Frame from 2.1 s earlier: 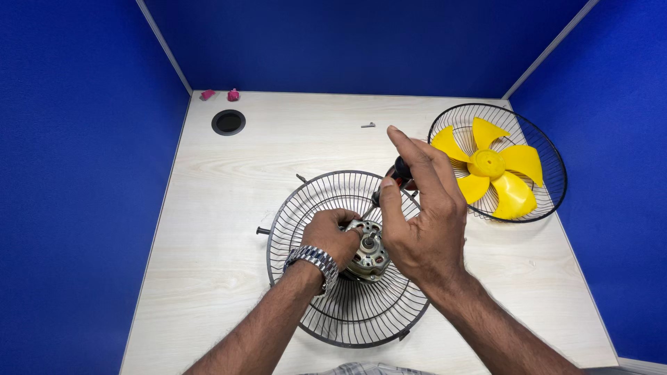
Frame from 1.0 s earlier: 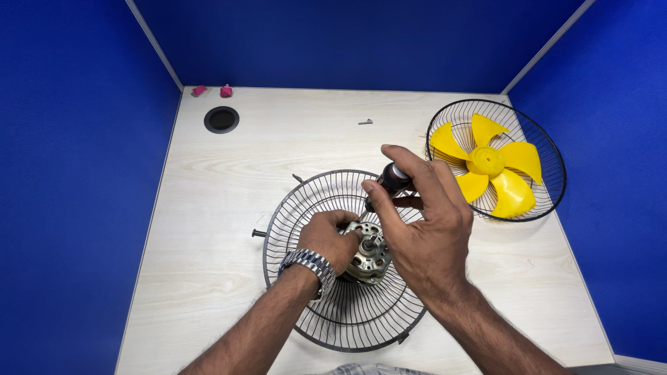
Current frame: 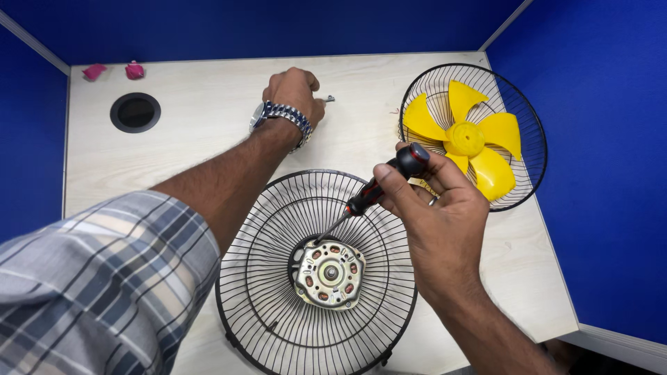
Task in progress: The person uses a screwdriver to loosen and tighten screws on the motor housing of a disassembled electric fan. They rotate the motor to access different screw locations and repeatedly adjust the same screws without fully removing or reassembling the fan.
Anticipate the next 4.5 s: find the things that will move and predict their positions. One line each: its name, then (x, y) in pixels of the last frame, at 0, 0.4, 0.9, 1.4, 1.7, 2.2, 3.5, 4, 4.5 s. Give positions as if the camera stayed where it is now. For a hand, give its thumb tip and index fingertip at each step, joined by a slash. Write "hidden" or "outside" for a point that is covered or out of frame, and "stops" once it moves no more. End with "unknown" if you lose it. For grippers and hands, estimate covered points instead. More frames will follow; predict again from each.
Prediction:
red and black screwdriver: (371, 194) (369, 170) (363, 167) (389, 215) (388, 256) (425, 298) (409, 371) (393, 348) (394, 339)
metal fan motor: (329, 274) (329, 274) (329, 274) (329, 274) (329, 274) (329, 274) (346, 306) (331, 296) (329, 288)
small silver screw: (327, 100) (341, 109) (362, 122) (386, 137) (384, 194) (379, 241) (378, 307) (360, 289) (359, 285)
left hand: (322, 105)/(315, 88) (317, 81)/(319, 75) (309, 88)/(309, 69) (381, 140)/(377, 143) (376, 182)/(375, 183) (303, 270)/(301, 271) (311, 303)/(313, 310) (288, 283)/(291, 287) (292, 294)/(297, 302)
right hand: (385, 173)/(396, 153) (397, 136)/(396, 132) (397, 127)/(389, 125) (390, 147)/(390, 152) (389, 180)/(388, 186) (393, 239)/(388, 236) (395, 311)/(386, 304) (377, 293)/(372, 287) (372, 280)/(364, 281)

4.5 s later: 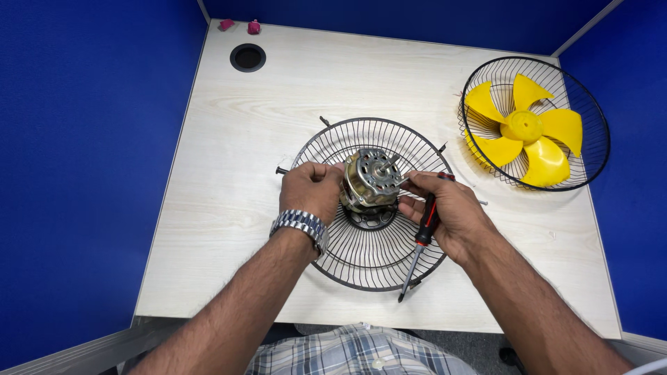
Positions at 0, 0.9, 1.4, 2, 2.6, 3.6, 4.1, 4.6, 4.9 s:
red and black screwdriver: (425, 235) (418, 222) (418, 220) (414, 225) (416, 236) (413, 242) (414, 248) (412, 250) (410, 245)
metal fan motor: (371, 181) (388, 199) (383, 201) (373, 196) (376, 199) (370, 193) stops
small silver screw: (401, 182) (399, 169) (406, 169) (396, 187) (398, 196) (389, 194) (389, 197) (386, 199) (383, 200)
left hand: (340, 169)/(342, 181) (350, 161)/(352, 168) (337, 164)/(339, 169) (344, 171)/(352, 180) (357, 183)/(356, 190) (364, 197)/(360, 202) (369, 202)/(364, 207) (366, 211)/(366, 209) (364, 210)/(363, 210)
right hand: (417, 175)/(407, 180) (412, 167)/(401, 176) (421, 166)/(415, 175) (407, 183)/(401, 188) (414, 189)/(403, 196) (401, 196)/(398, 197) (400, 200)/(397, 201) (398, 202)/(397, 205) (394, 204)/(397, 209)

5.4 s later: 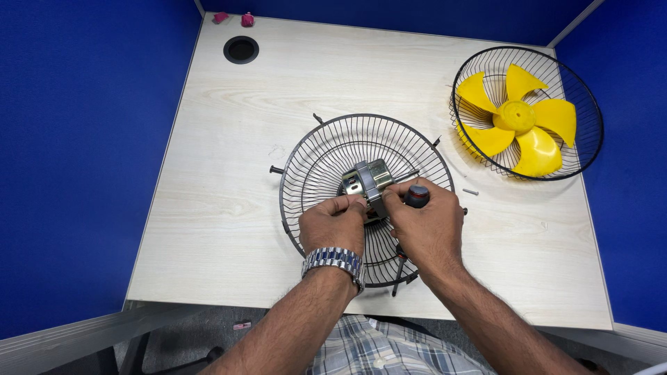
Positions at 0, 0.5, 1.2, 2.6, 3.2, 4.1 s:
red and black screwdriver: (406, 240) (407, 239) (418, 234) (477, 176) (475, 175) (481, 171)
metal fan motor: (368, 189) (370, 186) (370, 182) (376, 179) (375, 178) (377, 172)
left hand: (359, 205)/(361, 204) (368, 207)/(365, 205) (380, 197)/(361, 200) (378, 190)/(362, 189) (377, 190)/(362, 188) (377, 181)/(364, 180)
right hand: (388, 196)/(388, 199) (389, 198)/(389, 199) (417, 191)/(405, 187) (499, 171)/(561, 165) (506, 175)/(555, 168) (540, 172)/(567, 159)

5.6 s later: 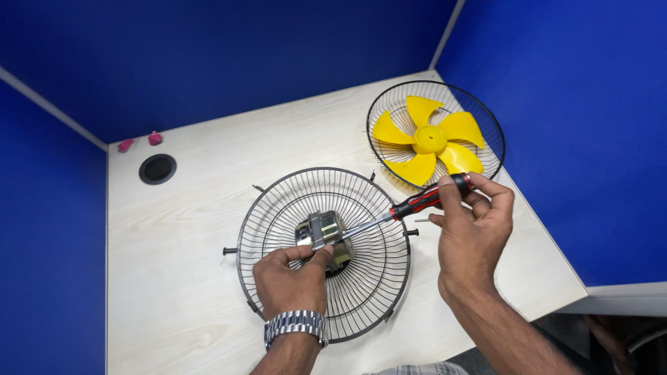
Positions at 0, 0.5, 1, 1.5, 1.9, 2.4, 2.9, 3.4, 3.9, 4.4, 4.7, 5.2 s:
red and black screwdriver: (407, 207) (401, 204) (402, 207) (400, 204) (399, 204) (399, 203) (397, 203) (399, 204) (398, 202) (397, 201) stops
right hand: (446, 186)/(468, 180) (438, 185)/(462, 168) (428, 184)/(465, 170) (434, 187)/(459, 165) (430, 185)/(455, 162) (429, 186)/(452, 162) (433, 177)/(446, 159) (441, 181)/(447, 152) (440, 182)/(447, 152) (437, 177)/(446, 157) (437, 174)/(443, 147) (429, 176)/(442, 153)

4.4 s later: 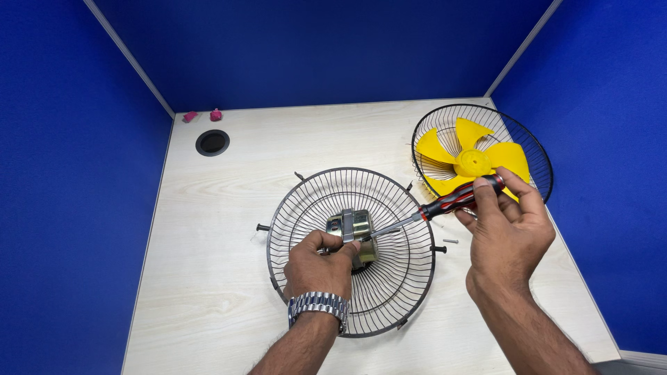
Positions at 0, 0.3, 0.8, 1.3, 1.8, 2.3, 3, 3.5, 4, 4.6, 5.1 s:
red and black screwdriver: (438, 207) (438, 207) (435, 203) (437, 206) (437, 207) (436, 206) (436, 206) (437, 207) (437, 212) (437, 217) (444, 232)
left hand: (353, 247)/(344, 250) (352, 247)/(345, 250) (353, 248)/(345, 251) (352, 246)/(344, 250) (353, 247)/(344, 251) (354, 247)/(345, 251) (353, 247)/(345, 252) (355, 247)/(346, 253) (346, 263)/(337, 254) (347, 269)/(344, 251) (340, 259)/(344, 244)
right hand: (485, 189)/(497, 171) (485, 186)/(496, 162) (477, 187)/(493, 167) (483, 187)/(495, 175) (483, 183)/(497, 167) (470, 192)/(498, 174) (472, 188)/(495, 165) (467, 189)/(497, 171) (471, 200)/(493, 174) (468, 204)/(497, 180) (484, 225)/(518, 205)

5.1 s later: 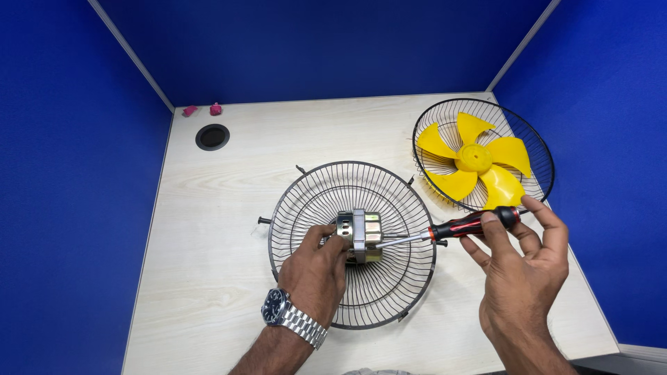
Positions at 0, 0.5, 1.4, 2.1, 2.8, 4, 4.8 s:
right hand: (487, 223)/(523, 203) (487, 222)/(520, 200) (483, 217)/(492, 201) (492, 218)/(504, 185) (488, 224)/(502, 203) (494, 217)/(507, 186) (474, 217)/(506, 196)

